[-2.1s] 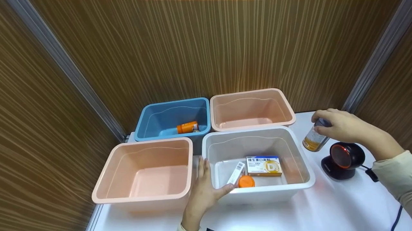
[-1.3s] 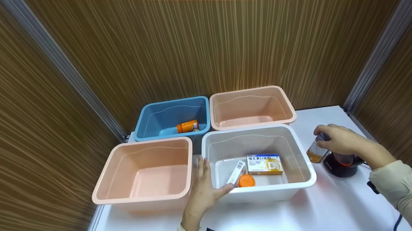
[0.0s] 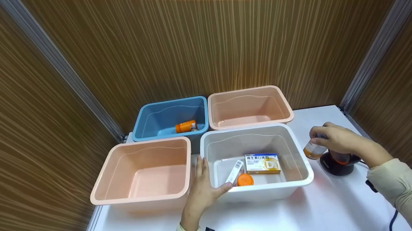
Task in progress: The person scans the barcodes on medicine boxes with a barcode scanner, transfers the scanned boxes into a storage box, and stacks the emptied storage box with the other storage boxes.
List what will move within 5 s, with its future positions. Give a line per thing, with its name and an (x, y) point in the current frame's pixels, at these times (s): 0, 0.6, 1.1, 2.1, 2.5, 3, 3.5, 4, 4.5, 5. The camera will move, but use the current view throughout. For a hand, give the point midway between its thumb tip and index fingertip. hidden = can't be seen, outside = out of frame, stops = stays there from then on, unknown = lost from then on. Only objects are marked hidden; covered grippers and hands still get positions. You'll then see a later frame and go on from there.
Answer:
gray-capped bottle with white and amber label: (316, 148) (315, 145) (313, 142) (312, 126) (318, 149) (315, 134) (333, 160) (321, 142) (322, 142) (318, 139)
right hand: (314, 140) (316, 139) (314, 135) (318, 127) (322, 144) (321, 132) (332, 150) (327, 137) (324, 137) (323, 133)

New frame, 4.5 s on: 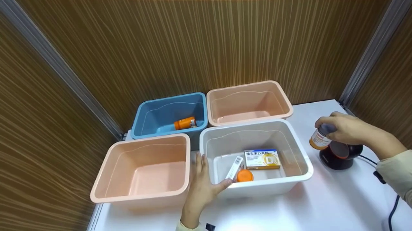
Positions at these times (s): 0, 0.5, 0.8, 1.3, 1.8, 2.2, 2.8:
gray-capped bottle with white and amber label: (322, 137) (318, 134) (322, 136) (320, 138) (319, 138) (318, 118) (275, 99)
right hand: (324, 131) (323, 128) (323, 125) (326, 124) (324, 124) (324, 104) (274, 85)

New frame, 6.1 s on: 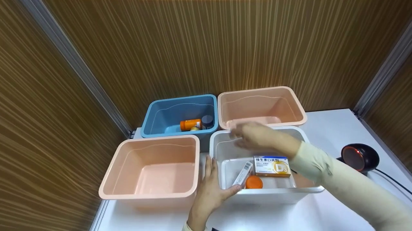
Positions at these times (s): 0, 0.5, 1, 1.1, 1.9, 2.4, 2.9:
orange bottle with orange cap: (254, 183) (252, 183) (251, 184) (250, 183) (256, 156) (255, 134) (264, 124)
right hand: (235, 141) (254, 182) (254, 183) (255, 183) (259, 149) (267, 135) (271, 121)

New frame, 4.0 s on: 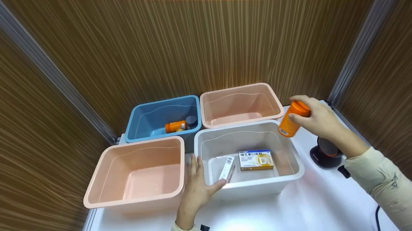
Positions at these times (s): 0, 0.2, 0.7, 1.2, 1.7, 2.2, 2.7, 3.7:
orange bottle with orange cap: (293, 119) (299, 124) (307, 132) (309, 140) (308, 142) (309, 140) (310, 142) (283, 108)
right hand: (293, 107) (299, 113) (306, 123) (308, 133) (308, 131) (307, 132) (306, 135) (283, 98)

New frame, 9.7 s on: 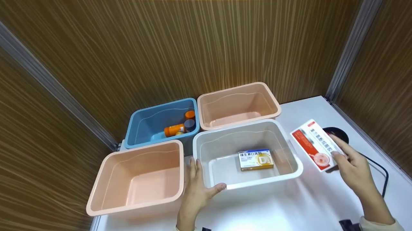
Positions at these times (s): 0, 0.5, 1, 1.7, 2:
red and white medicine box: (317, 145) (316, 165) (317, 157) (299, 104) (280, 85)
right hand: (334, 141) (331, 161) (333, 153) (311, 102) (290, 84)

